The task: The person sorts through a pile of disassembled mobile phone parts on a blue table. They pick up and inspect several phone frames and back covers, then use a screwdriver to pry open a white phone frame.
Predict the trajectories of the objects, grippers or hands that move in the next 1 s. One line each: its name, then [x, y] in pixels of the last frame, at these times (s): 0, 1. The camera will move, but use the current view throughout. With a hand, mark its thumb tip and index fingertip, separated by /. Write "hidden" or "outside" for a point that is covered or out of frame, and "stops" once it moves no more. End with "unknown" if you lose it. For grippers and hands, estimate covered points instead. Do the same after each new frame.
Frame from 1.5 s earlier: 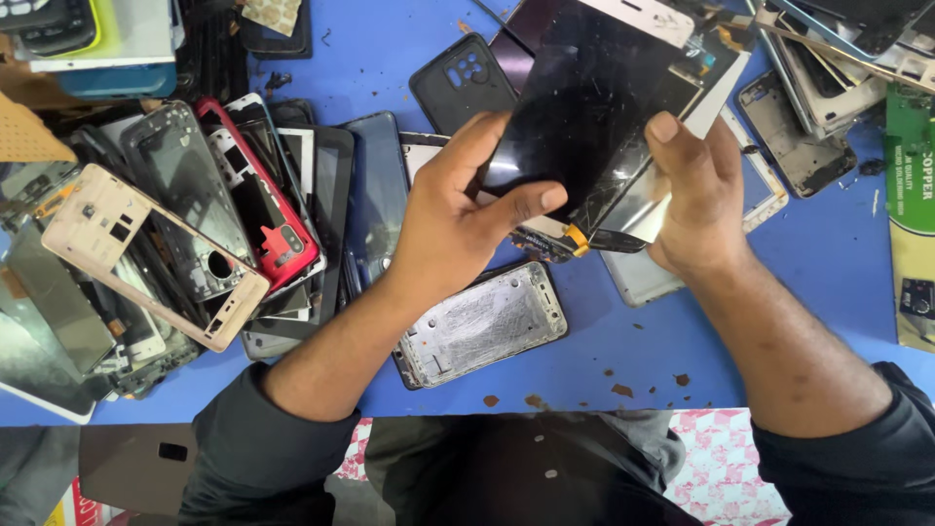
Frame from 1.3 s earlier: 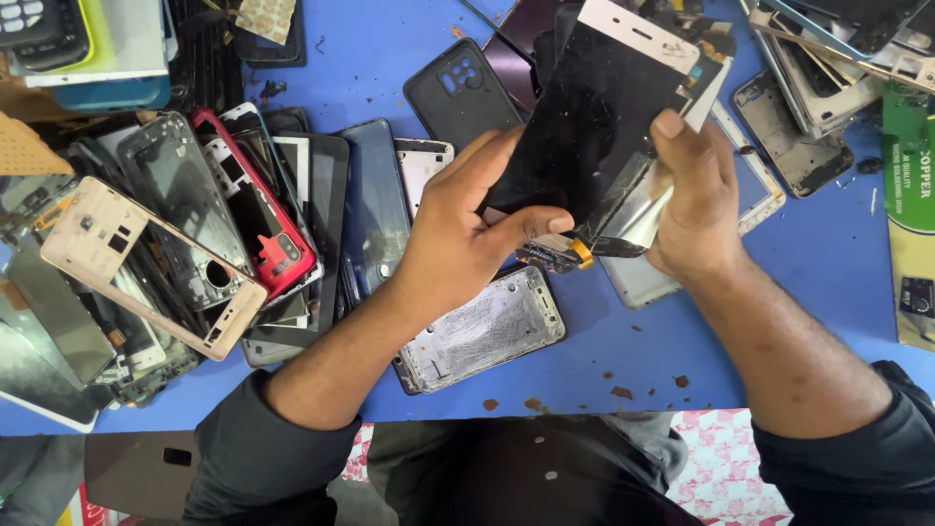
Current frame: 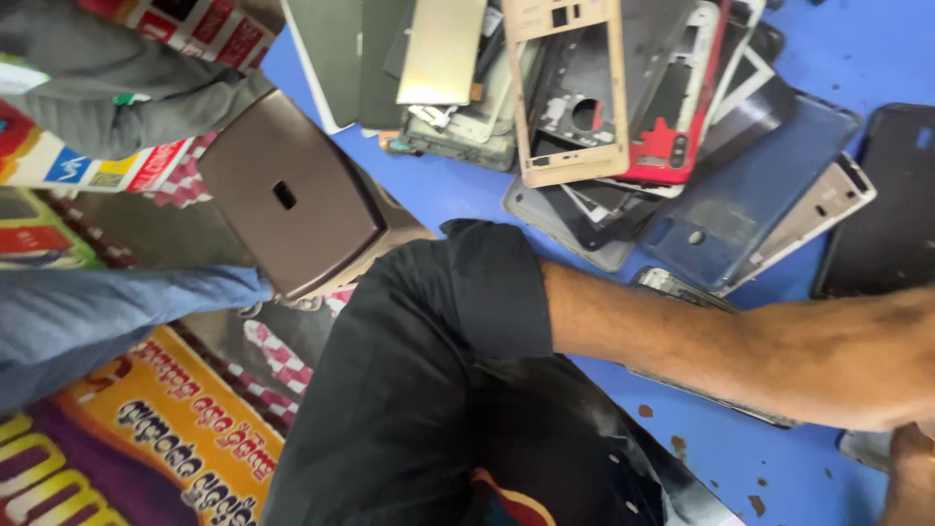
left hand: [930, 404]/[930, 386] outside

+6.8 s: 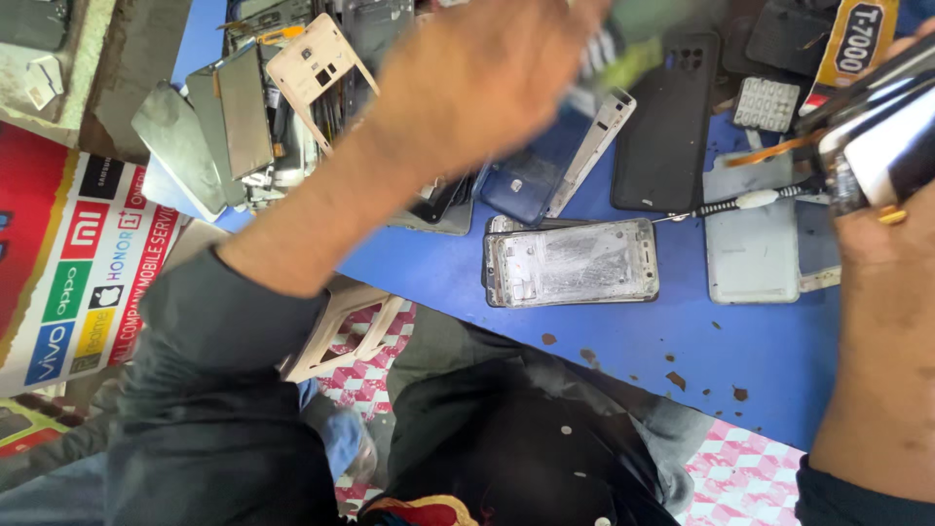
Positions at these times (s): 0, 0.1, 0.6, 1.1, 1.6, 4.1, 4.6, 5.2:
stack of phone screens: [884, 139] [897, 140] [897, 133] [891, 126] [921, 79] hidden [902, 209] outside
black keypad phone with white keys: [599, 56] [677, 146] [716, 217] [692, 231] stops
yellow-green and black keypad phone: [631, 64] [639, 97] [691, 152] [713, 152] stops
large white display panel: hidden [682, 101] [714, 128] [700, 143] stops
teal phone back cover: hidden hidden [627, 123] [621, 150] stops
left hand: [547, 44]/outside [589, 146]/[609, 97] [644, 229]/[681, 175] [579, 79]/[589, 2] unknown
right hand: outside/[893, 83] outside/[925, 75] outside/[922, 53] outside/[900, 70] outside/[886, 74] unknown

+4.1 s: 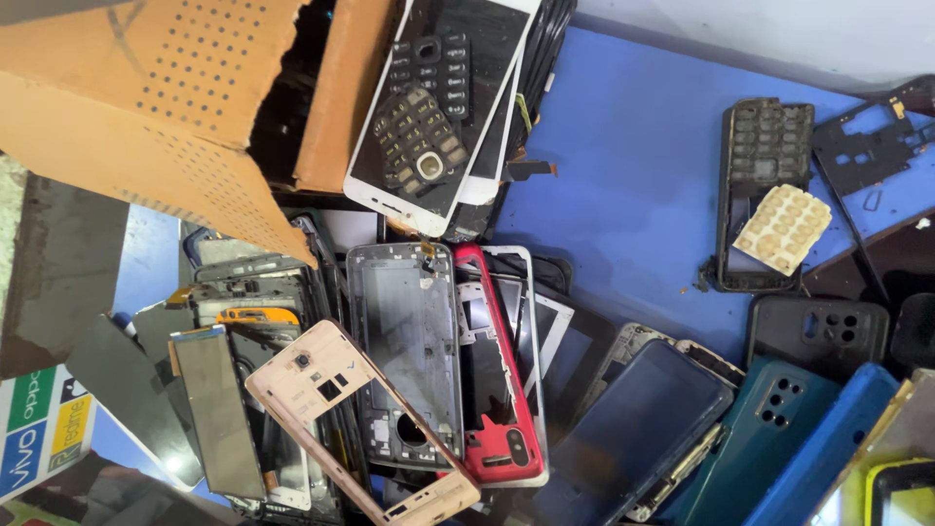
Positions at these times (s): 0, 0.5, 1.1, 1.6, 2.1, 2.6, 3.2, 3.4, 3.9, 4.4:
stack of phone screens: hidden outside [861, 193] [601, 131] [574, 147] [579, 132] [558, 157] [573, 145] [575, 166] [575, 166]

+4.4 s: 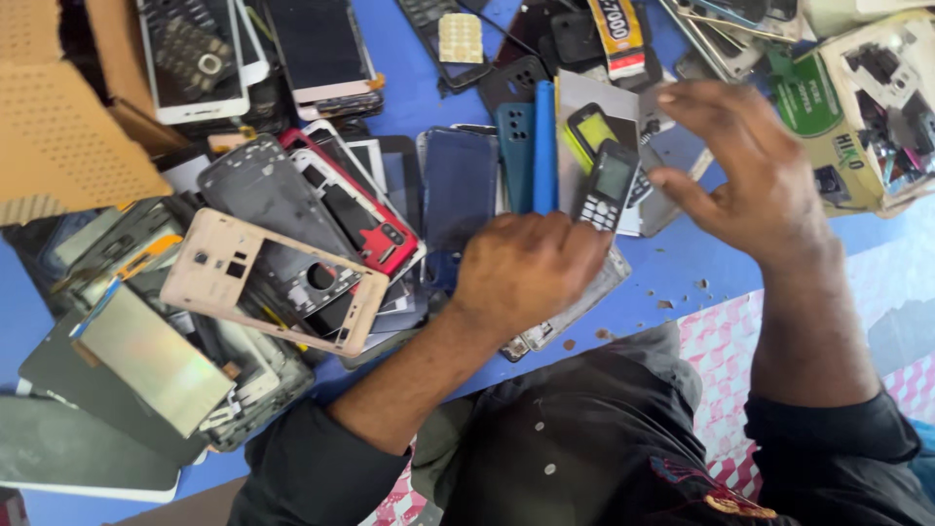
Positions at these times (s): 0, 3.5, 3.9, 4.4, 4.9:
black keypad phone with white keys: [605, 190] hidden hidden hidden [742, 237]
large white display panel: [599, 124] hidden hidden hidden [486, 180]
bright blue phone back covers: [545, 146] hidden hidden hidden [470, 190]

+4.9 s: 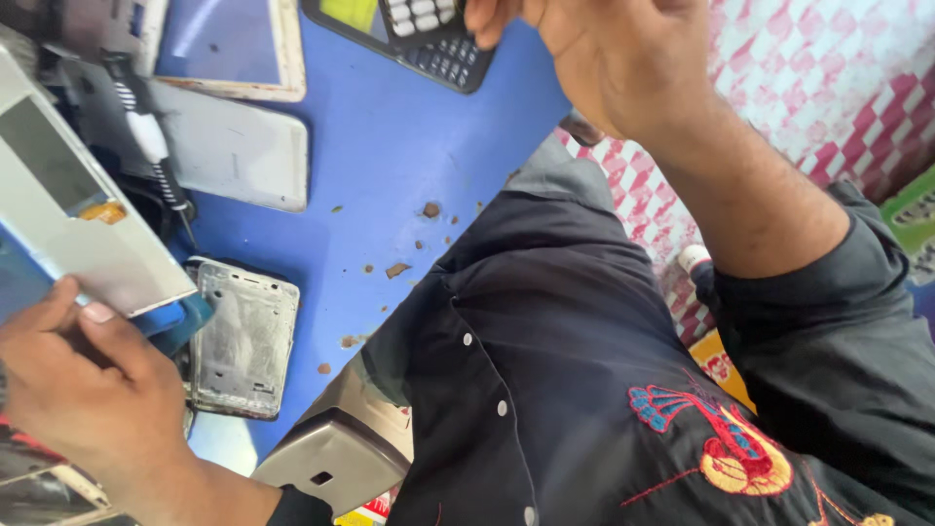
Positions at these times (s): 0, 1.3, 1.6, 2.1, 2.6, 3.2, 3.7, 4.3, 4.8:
black keypad phone with white keys: [424, 15] [12, 5] stops
large white display panel: [73, 205] outside outside outside outside outside outside outside outside
small LCD screen with orange ribbon: [56, 158] [56, 158] [56, 158] [109, 113] [121, 42] outside outside hidden hidden
bright blue phone back covers: [29, 270] [125, 316] outside [3, 141] outside [160, 282] [38, 158] stops
left hand: [96, 328]/[83, 309] outside outside [30, 166]/[23, 221] [25, 162]/[38, 196] outside outside outside outside
right hand: outside/[532, 5] outside [54, 57]/outside [225, 164]/outside [223, 95]/outside outside outside outside outside

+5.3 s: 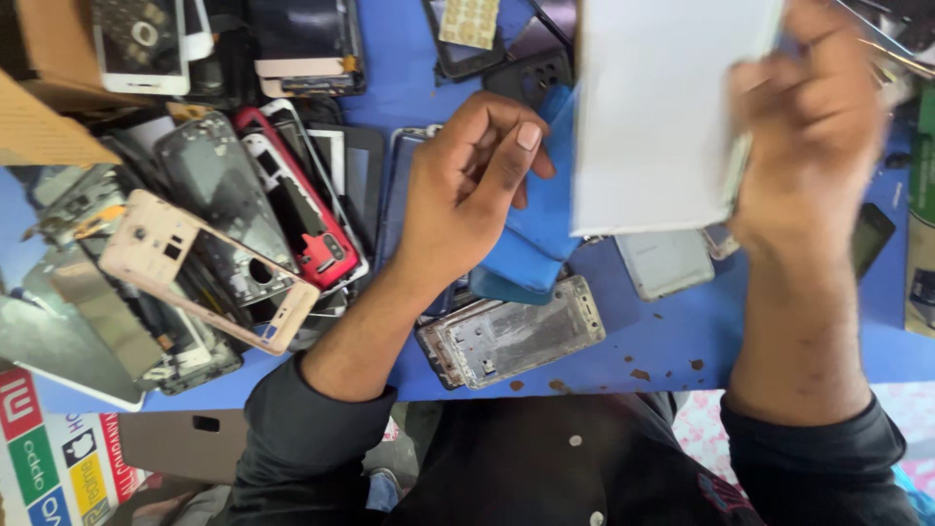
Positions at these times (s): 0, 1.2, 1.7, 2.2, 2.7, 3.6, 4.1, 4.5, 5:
large white display panel: [665, 114] [720, 118] [720, 118] [720, 118] [720, 118] [720, 118] [720, 118] hidden hidden
bright blue phone back covers: [544, 205] [574, 169] [565, 183] [573, 169] [558, 194] [621, 145] [620, 143] [639, 143] [647, 159]
left hand: [526, 130]/[530, 136] [530, 150]/[517, 130] [530, 159]/[495, 168] [533, 172]/[498, 170] [540, 157]/[497, 163] [577, 187]/[566, 168] [596, 218]/[594, 120] [572, 219]/[619, 117] [617, 261]/[638, 143]
right hand: [753, 91]/[766, 55] [833, 100]/[825, 77] [667, 129]/[675, 104] [622, 132]/[647, 74] [612, 138]/[627, 117] [692, 89]/[720, 64] [683, 81]/[700, 48] [706, 80]/[711, 62] [734, 90]/[706, 68]

